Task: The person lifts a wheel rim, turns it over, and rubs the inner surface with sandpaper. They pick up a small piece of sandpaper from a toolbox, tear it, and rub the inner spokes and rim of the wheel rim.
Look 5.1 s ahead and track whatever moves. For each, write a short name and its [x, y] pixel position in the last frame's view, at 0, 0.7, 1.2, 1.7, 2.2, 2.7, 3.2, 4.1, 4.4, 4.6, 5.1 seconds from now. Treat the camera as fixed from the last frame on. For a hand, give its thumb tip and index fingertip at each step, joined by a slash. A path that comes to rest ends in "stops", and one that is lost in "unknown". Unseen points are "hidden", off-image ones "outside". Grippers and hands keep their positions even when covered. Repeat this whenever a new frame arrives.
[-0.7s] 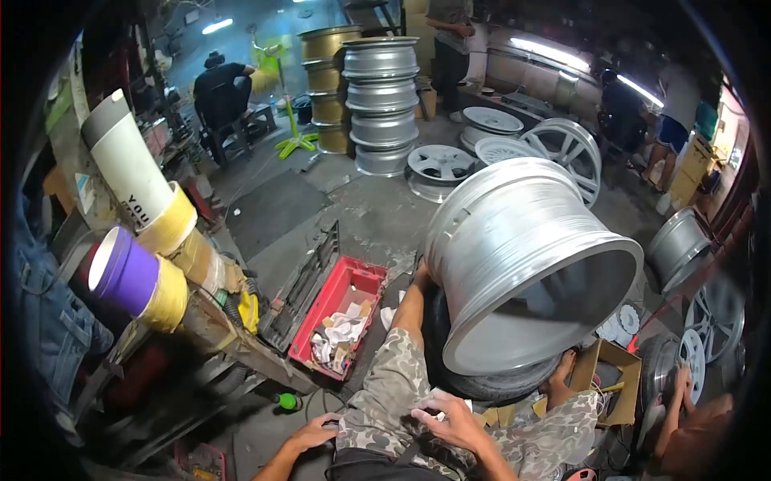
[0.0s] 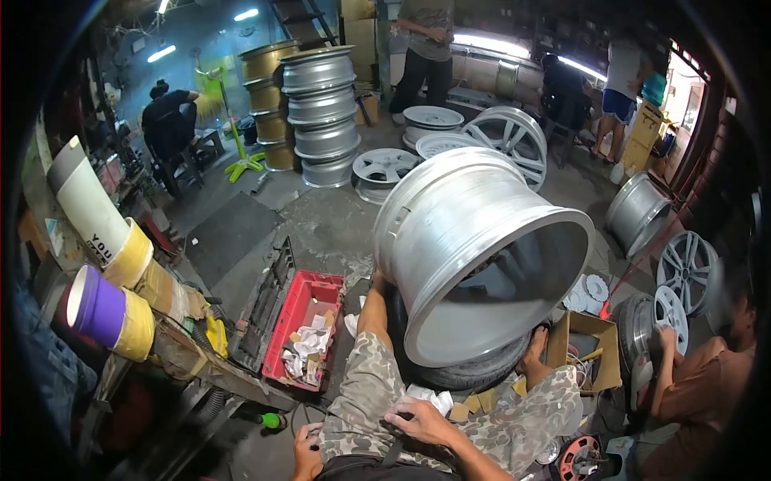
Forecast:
right hand: [389, 418]/[390, 412] [389, 420]/[389, 416] [390, 421]/[391, 417] [392, 422]/[393, 418] [389, 423]/[392, 420] [358, 418]/[361, 411] [338, 425]/[334, 414] [336, 412]/[333, 398] [338, 422]/[332, 412] [339, 408]/[334, 397] [329, 419]/[319, 401]

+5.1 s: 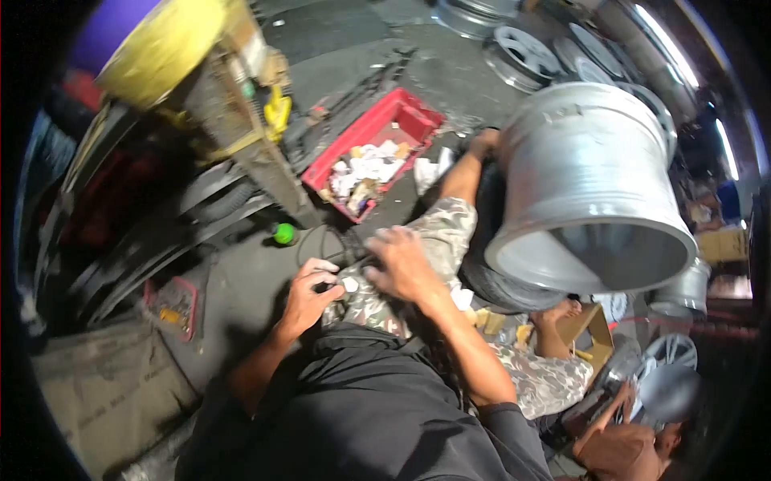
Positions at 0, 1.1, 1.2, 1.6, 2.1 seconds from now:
right hand: [372, 273]/[371, 245] [361, 296]/[365, 277] [357, 295]/[361, 269] [368, 287]/[374, 273] [406, 277]/[416, 263]

